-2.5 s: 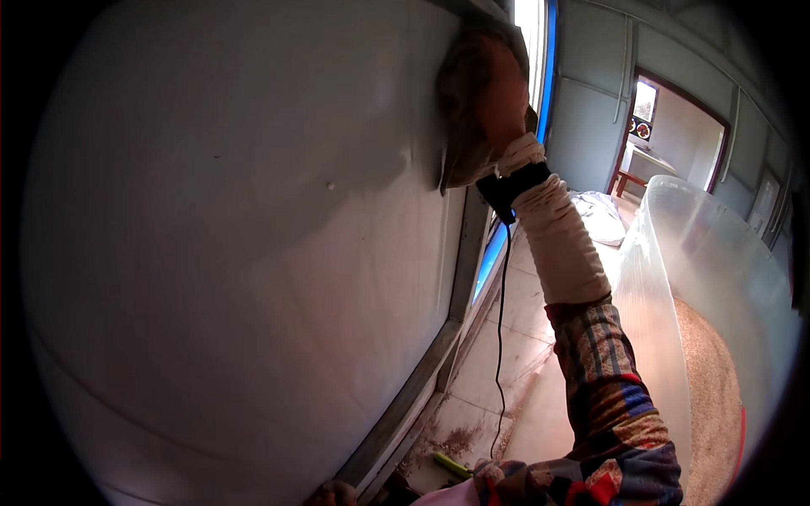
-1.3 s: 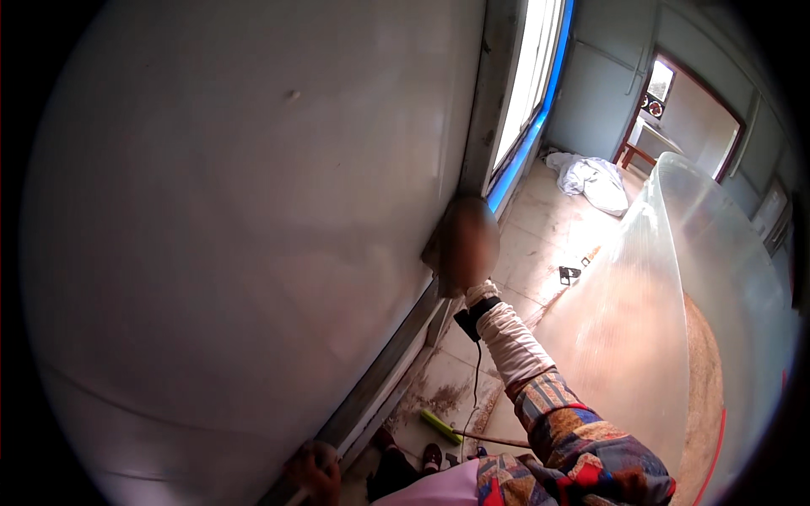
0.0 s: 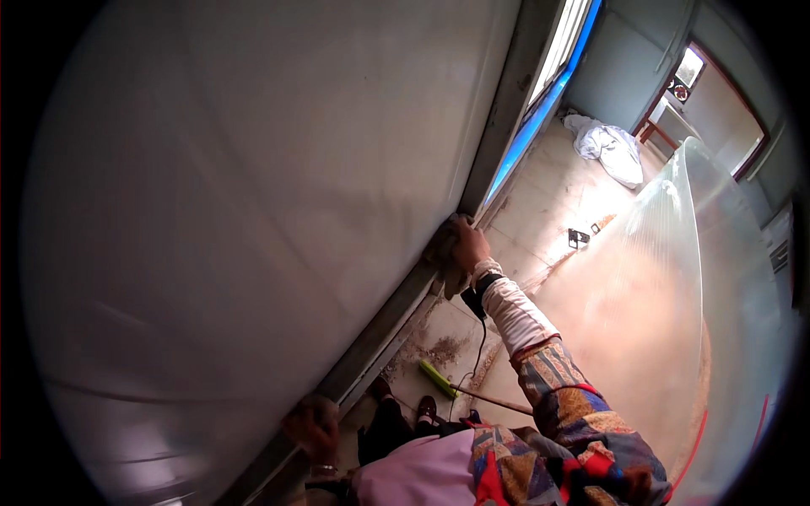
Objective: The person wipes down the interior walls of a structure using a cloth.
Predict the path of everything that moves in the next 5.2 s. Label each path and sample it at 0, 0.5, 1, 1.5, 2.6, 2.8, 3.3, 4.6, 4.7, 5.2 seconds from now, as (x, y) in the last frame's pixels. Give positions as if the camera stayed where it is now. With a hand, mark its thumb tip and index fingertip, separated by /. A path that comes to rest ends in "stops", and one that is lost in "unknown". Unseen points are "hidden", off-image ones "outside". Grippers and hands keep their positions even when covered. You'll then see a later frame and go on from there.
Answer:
large brown cloth: (447, 250) (388, 367) (418, 285) (380, 393) (459, 285) (499, 241) (498, 226) (469, 227) (453, 241) (425, 268)
small pale wadded rag: (324, 410) (318, 409) (319, 406) (317, 405) (326, 411) (326, 412) hidden (299, 380) (298, 389) (316, 392)
left hand: (329, 416)/(307, 407) (329, 414)/(304, 404) (332, 415)/(311, 404) (329, 416)/(310, 404) (327, 415)/(311, 405) (329, 415)/(315, 408) (327, 417)/(311, 408) (308, 384)/(283, 376) (308, 391)/(281, 383) (324, 394)/(304, 390)
right hand: (456, 242)/(456, 223) (400, 353)/(383, 335) (427, 281)/(424, 259) (393, 381)/(373, 361) (478, 264)/(470, 253) (523, 220)/(517, 208) (495, 201)/(490, 192) (485, 200)/(483, 193) (469, 208)/(468, 197) (425, 273)/(423, 238)

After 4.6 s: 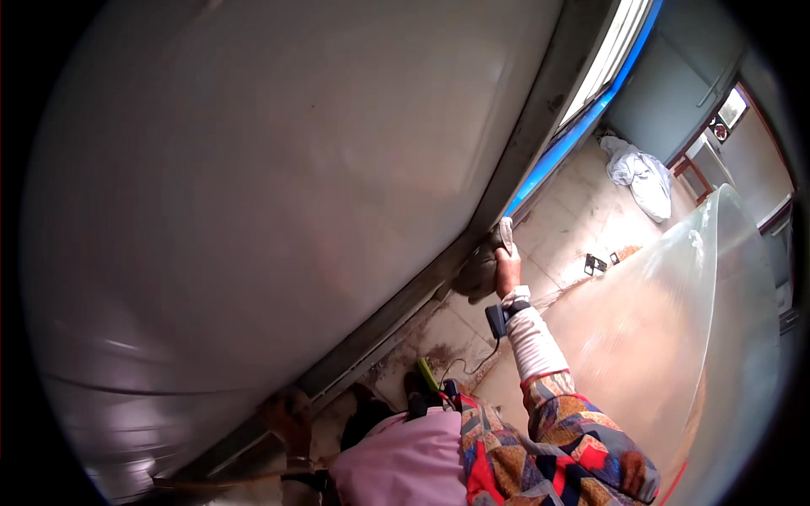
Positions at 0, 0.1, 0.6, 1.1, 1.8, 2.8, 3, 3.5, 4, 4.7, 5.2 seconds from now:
large brown cloth: (478, 271) (459, 286) (427, 311) (389, 348) (387, 367) (393, 341) (407, 319) (389, 333) (455, 253) (500, 202) (443, 278)
small pale wadded rag: (296, 401) (295, 408) (311, 412) (313, 412) (306, 421) (297, 435) stops
left hand: (304, 406)/(282, 397) (303, 411)/(280, 402) (318, 414)/(300, 409) (317, 416)/(303, 412) (308, 430)/(296, 423) (292, 442)/(283, 430) (292, 439)/(283, 427) (289, 433)/(277, 427) stops
right hand: (499, 246)/(498, 236) (481, 256)/(482, 242) (425, 316)/(428, 282) (393, 352)/(387, 335) (390, 357)/(386, 340) (426, 325)/(407, 314) (426, 315)/(420, 298) (402, 317)/(408, 298) (470, 239)/(482, 221) (519, 187)/(511, 172) (462, 261)/(459, 253)

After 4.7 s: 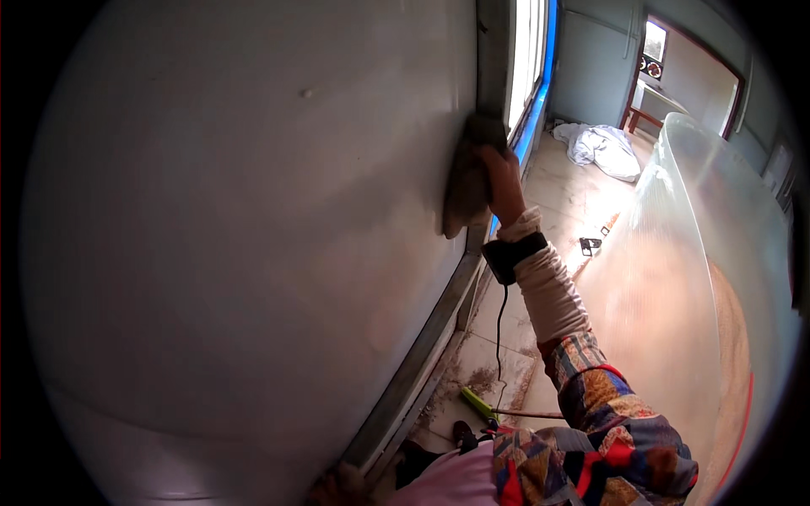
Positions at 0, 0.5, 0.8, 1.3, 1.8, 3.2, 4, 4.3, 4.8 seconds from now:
large brown cloth: (470, 173) (451, 278) (421, 313) (429, 210) (431, 293) (406, 375) (427, 316) (413, 360) (378, 296)
right hand: (479, 153)/(470, 147) (462, 255)/(457, 251) (417, 322)/(415, 305) (424, 215)/(432, 187) (444, 271)/(447, 255) (409, 360)/(405, 347) (432, 301)/(435, 286) (411, 346)/(410, 338) (348, 338)/(336, 293)

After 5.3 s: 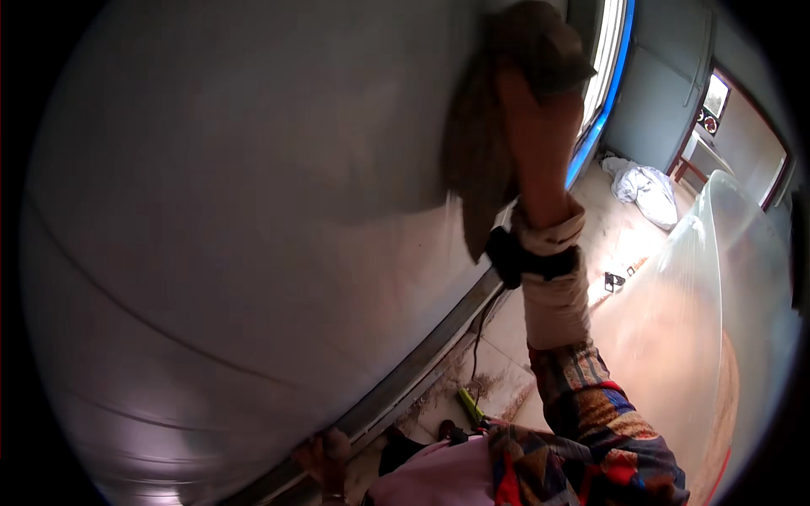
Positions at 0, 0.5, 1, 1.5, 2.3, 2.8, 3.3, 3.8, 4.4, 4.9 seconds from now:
large brown cloth: (494, 114) (413, 88) (524, 53) (376, 9) (395, 351) (290, 375) (339, 414) (266, 433) (282, 462) (116, 475)
small pale wadded rag: (335, 444) (337, 443) (337, 445) (333, 451) (339, 440) (345, 438) (311, 460) (281, 478) stops
left hand: (331, 445)/(320, 438) (333, 445)/(322, 437) (334, 447)/(320, 438) (329, 450)/(317, 443) (338, 447)/(322, 436) (345, 447)/(333, 436) (292, 479)/(284, 472) (269, 484)/(266, 488) (268, 485)/(260, 486) (266, 484)/(259, 483)
right hand: (503, 70)/(526, 44) (411, 138)/(426, 73) (537, 14)/outside (241, 175)/(233, 114) (393, 375)/(374, 375) (294, 379)/(266, 371) (307, 429)/(283, 425) (265, 429)/(258, 404) (282, 476)/(259, 471) unknown

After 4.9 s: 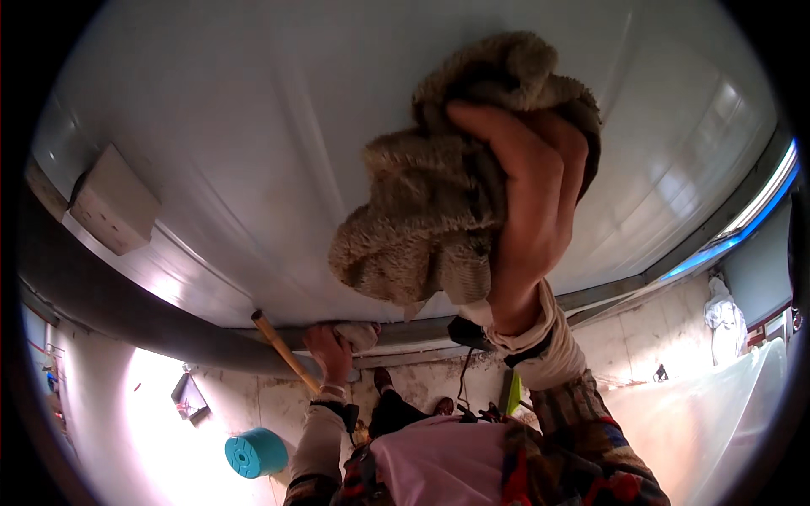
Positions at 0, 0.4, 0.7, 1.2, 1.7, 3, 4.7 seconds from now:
large brown cloth: (456, 177) (371, 269) (323, 269) (248, 270) (328, 327) (494, 336) (518, 327)
small pale wadded rag: (356, 335) hidden hidden hidden hidden (342, 366) (333, 343)
left hand: (340, 335)/(332, 331) (342, 342)/(332, 329) (351, 352)/(339, 340) (341, 369)/(335, 362) (330, 383)/(326, 384) (335, 361)/(330, 355) (329, 342)/(322, 337)
right hand: (436, 171)/(454, 115) (328, 299)/(308, 278) (305, 295)/(283, 276) (217, 297)/(195, 266) (301, 341)/(290, 328) (499, 330)/(498, 317) (522, 332)/(522, 317)

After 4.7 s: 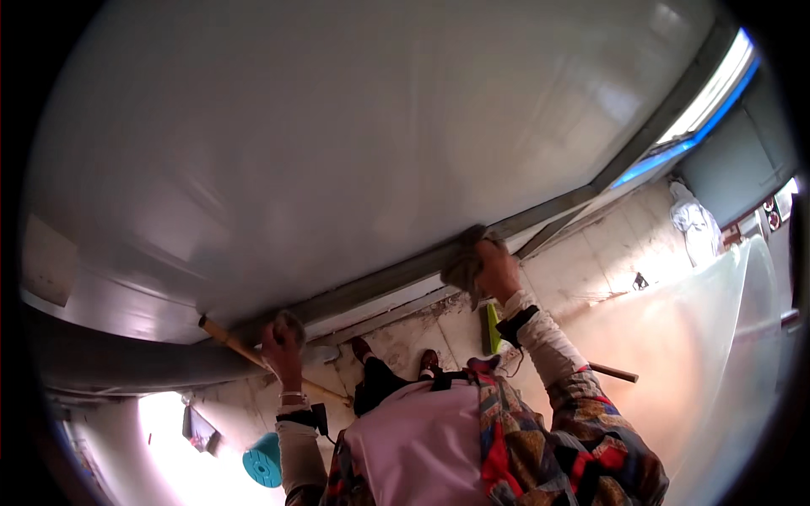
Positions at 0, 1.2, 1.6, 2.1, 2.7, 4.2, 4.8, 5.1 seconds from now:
large brown cloth: (471, 262) (496, 252) (433, 282) (438, 280) (428, 289) (349, 309) (357, 311) (352, 318)
small pale wadded rag: (290, 326) (288, 322) (290, 324) (290, 322) (295, 325) (204, 367) stops
left hand: (285, 326)/(278, 324) (288, 318)/(277, 316) (288, 318)/(279, 321) (287, 315)/(277, 321) (291, 319)/(282, 326) (200, 361)/(193, 347) stops
right hand: (476, 266)/(473, 251) (501, 249)/(501, 234) (443, 283)/(436, 266) (447, 279)/(438, 251) (430, 289)/(431, 269) (349, 305)/(355, 291) (360, 300)/(359, 289) (357, 303)/(359, 296)

